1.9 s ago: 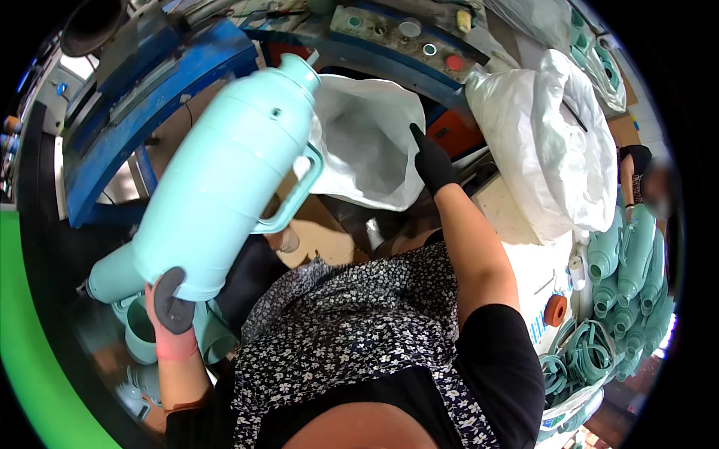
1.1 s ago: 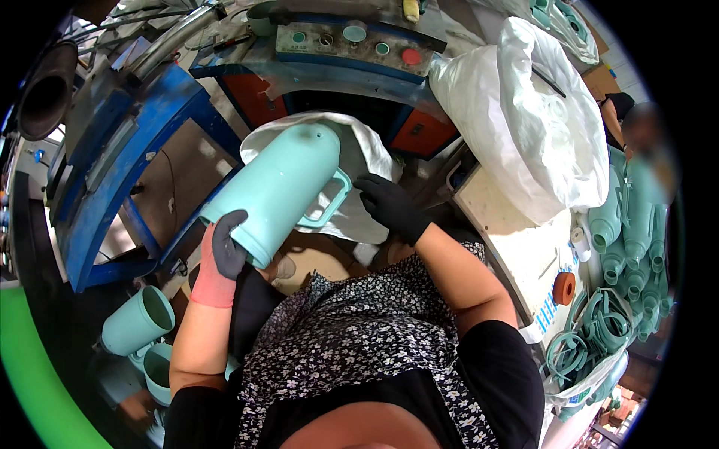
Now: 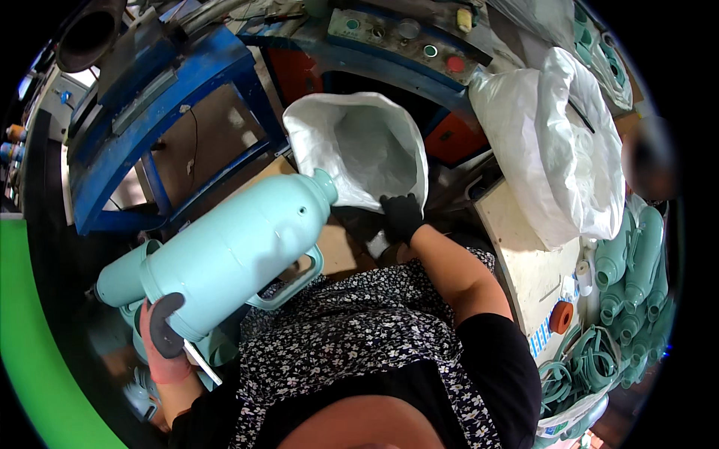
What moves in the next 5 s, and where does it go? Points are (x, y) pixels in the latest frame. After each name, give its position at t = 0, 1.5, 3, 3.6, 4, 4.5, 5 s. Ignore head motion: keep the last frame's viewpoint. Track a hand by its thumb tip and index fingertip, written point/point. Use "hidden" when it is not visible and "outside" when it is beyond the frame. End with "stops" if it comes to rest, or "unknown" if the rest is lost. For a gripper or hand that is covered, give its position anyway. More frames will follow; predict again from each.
mint green thermos shell: (234, 254) (338, 170) (424, 134) (392, 120) (373, 125) (446, 140) (384, 280)
empty white woven sack: (359, 152) (289, 89) (355, 124) (373, 133) (385, 131) (373, 119) (373, 119)
left hand: (170, 302)/(169, 269) (202, 219)/(198, 183) (307, 143)/(299, 123) (282, 137)/(293, 114) (313, 112)/(309, 93) (371, 198)/(377, 135) (362, 293)/(377, 236)
right hand: (385, 212)/(382, 198) (491, 188)/(487, 166) (435, 173)/(446, 171) (388, 129)/(392, 126) (377, 134)/(379, 130) (457, 205)/(464, 183) (516, 212)/(507, 196)

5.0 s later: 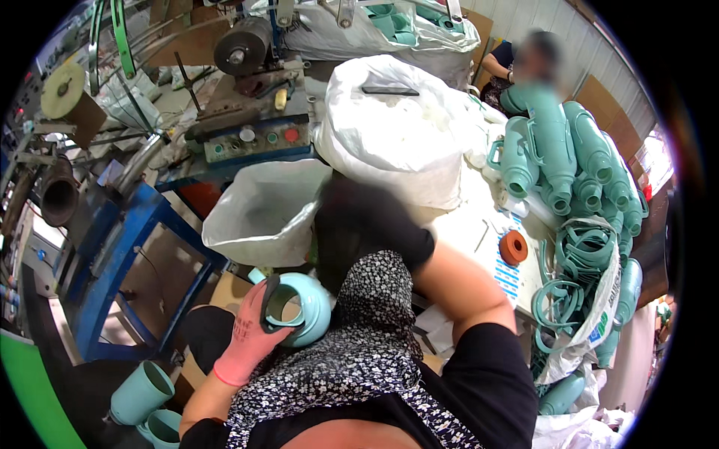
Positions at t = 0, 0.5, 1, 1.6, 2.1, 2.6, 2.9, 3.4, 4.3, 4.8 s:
mint green thermos shell: (299, 309) (297, 295) (310, 303) (322, 293) (337, 282) (324, 289) (329, 288) (337, 302) (296, 309) (319, 299)
white plastic ring: hidden hidden hidden hidden hidden hidden hidden hidden (295, 116) (336, 301)
left hand: (290, 327)/(273, 279) (288, 313)/(273, 270) (319, 317)/(295, 262) (363, 332)/(367, 282) (370, 347)/(393, 303) (370, 331)/(383, 275) (375, 338)/(385, 291) (341, 319)/(334, 266) (299, 333)/(268, 285) (340, 323)/(330, 269)
right hand: (343, 201)/(332, 196) (392, 121)/(393, 125) (329, 302)/(329, 282) (370, 337)/(360, 325) (378, 346)/(378, 340) (376, 329)/(368, 318) (380, 342)/(375, 334) (472, 243)/(482, 241) (288, 118)/(283, 113) (350, 314)/(339, 303)

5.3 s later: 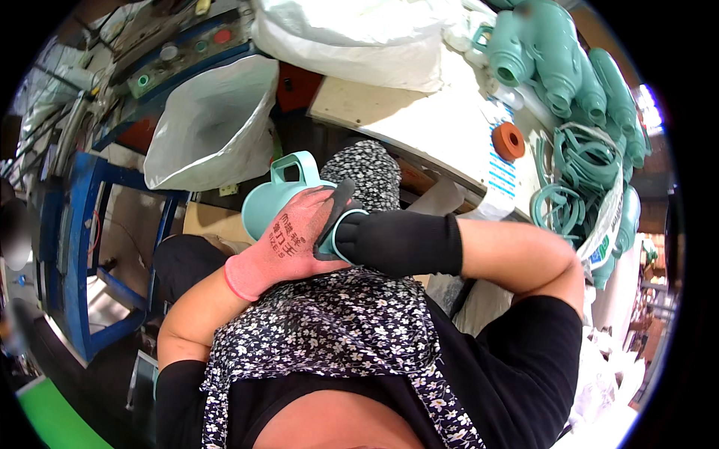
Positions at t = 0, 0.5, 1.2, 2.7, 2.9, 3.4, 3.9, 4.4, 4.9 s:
mint green thermos shell: (281, 208) (298, 201) (294, 221) (258, 223) (252, 219) (177, 217) (216, 206) (223, 203) (217, 212)
orange roll: (508, 141) (508, 141) (499, 135) (452, 135) (452, 127) (460, 119) (463, 115) stops
strip of blue and white labels: (501, 175) (501, 175) (486, 168) (442, 161) (440, 163) (446, 146) stops
left hand: (346, 263)/(346, 202) (353, 266)/(370, 210) (236, 213)/(238, 197) (173, 211)/(183, 208) (168, 208)/(170, 200) (70, 195)/(69, 178) (128, 145)/(133, 133) (130, 142)/(136, 132) (120, 161)/(126, 149)
right hand: (364, 258)/(352, 253) (364, 263)/(362, 258) (488, 148)/(498, 132) (457, 118)/(463, 102) (448, 148)/(452, 129) (442, 167)/(448, 147) (457, 134)/(459, 118) (435, 165)/(442, 152) (439, 165)/(442, 160)

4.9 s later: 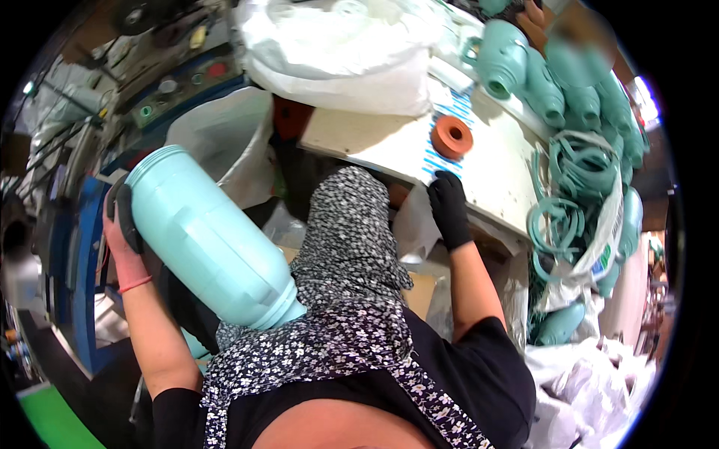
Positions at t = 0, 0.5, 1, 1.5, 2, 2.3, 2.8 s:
mint green thermos shell: (213, 239) (228, 225) (247, 202) (257, 232) (256, 234) (268, 223) (252, 233)
bunch of mint green curved handles: (554, 228) (554, 228) (554, 228) (554, 228) (556, 216) (536, 178) (520, 168)
small blue and white sticker: hidden (228, 168) (162, 237) hidden hidden hidden hidden
left hand: (122, 187)/(129, 176) (170, 137)/(172, 120) (138, 262)/(122, 244) (243, 250)/(193, 176) (221, 247)/(171, 188) (233, 237)/(186, 172) (217, 252)/(168, 194)
right hand: (433, 190)/(436, 186) (227, 168)/(221, 127) (355, 165)/(363, 134) (453, 197)/(455, 168) (533, 228)/(533, 228) (492, 155)/(494, 146) (512, 257)/(521, 246)

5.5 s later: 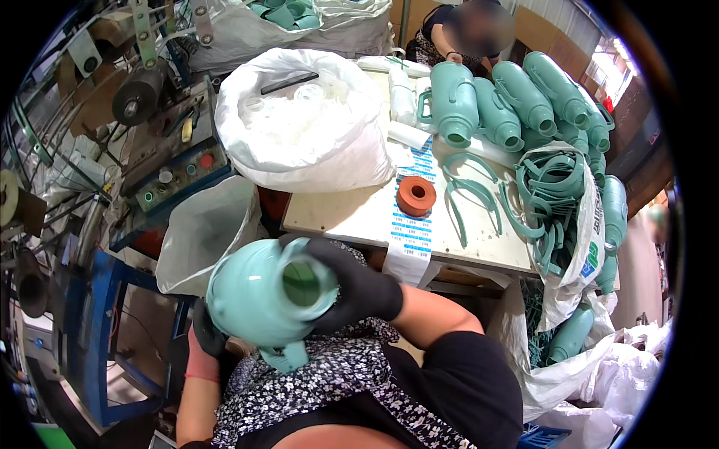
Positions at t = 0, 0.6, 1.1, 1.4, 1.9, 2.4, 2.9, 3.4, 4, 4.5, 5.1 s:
mint green thermos shell: hidden outside outside outside (136, 377) (157, 363) (163, 355) (117, 240) (136, 333) (184, 341) (305, 305)
left hand: (223, 318)/(215, 296) (236, 329)/(215, 313) outside outside (189, 388)/(165, 369) (188, 367)/(192, 351) (241, 366)/(191, 313) (169, 251)/(120, 220) (235, 356)/(195, 306) (295, 350)/(272, 303) (262, 295)/(249, 272)
right hand: (313, 328)/(298, 249) (368, 147)/(368, 131) (294, 143)/(285, 121) (230, 278)/(209, 264) (262, 269)/(250, 249) (329, 275)/(317, 258) (241, 362)/(243, 341) (306, 94)/(315, 92) (261, 213)/(277, 201) (296, 347)/(282, 343) (345, 347)/(337, 346)

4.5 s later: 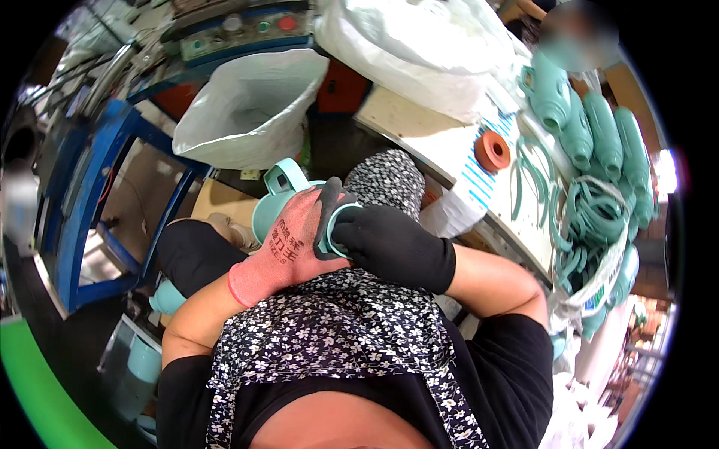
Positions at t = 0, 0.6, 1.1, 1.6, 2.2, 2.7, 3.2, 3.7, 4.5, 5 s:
mint green thermos shell: (290, 213) (422, 214) (329, 218) (338, 176) (358, 148) (539, 155) (347, 158) (325, 169) (260, 216) (264, 242)
mint green curved handle: hidden (538, 147) (538, 147) (538, 147) (538, 147) (538, 147) (538, 147) (554, 115) (256, 61) (293, 79)
small blue and white sticker: hidden hidden hidden hidden (342, 147) (282, 221) hidden hidden hidden hidden
left hand: (351, 259)/(350, 195) (315, 182)/(307, 151) (244, 171)/(248, 169) (213, 121)/(211, 102) (269, 127)/(266, 86) (173, 179)/(142, 150) (252, 155)/(211, 75) (240, 223)/(198, 164) (241, 223)/(219, 172) (270, 175)/(281, 167)
right hand: (354, 256)/(341, 246) (393, 272)/(385, 268) (467, 205)/(477, 192) (472, 197)/(478, 196) (348, 150)/(350, 73) (378, 187)/(375, 174) (494, 148)/(502, 135) (536, 152)/(537, 143) (323, 125)/(308, 120) (356, 152)/(349, 131)

